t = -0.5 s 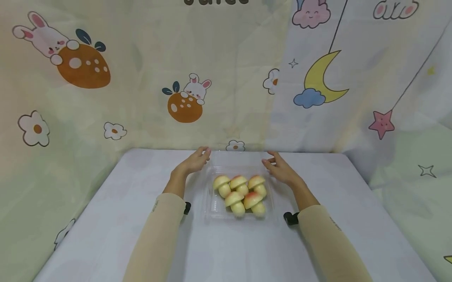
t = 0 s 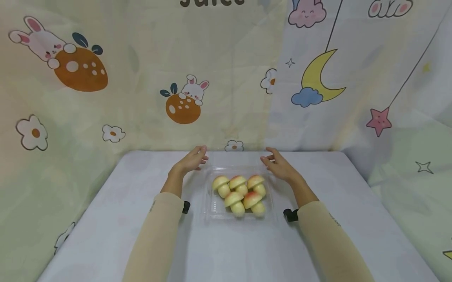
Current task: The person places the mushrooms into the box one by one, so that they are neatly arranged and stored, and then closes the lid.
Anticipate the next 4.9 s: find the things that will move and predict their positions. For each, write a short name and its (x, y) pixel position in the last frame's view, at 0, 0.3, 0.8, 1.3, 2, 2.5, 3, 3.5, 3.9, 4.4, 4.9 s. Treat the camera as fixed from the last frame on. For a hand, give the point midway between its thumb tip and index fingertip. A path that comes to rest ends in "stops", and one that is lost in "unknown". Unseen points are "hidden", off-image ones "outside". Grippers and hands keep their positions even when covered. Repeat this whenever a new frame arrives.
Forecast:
clear plastic clamshell box lid: (237, 159) (236, 156) (237, 143) (237, 142) (237, 159) (238, 180) (238, 188) stops
left hand: (207, 148) (206, 144) (204, 128) (203, 121) (198, 153) (201, 196) (201, 213) (205, 214) (204, 215) (207, 215) (209, 214)
right hand: (266, 153) (266, 149) (270, 134) (274, 126) (281, 155) (283, 191) (279, 209) (278, 212) (277, 210) (274, 215) (274, 214)

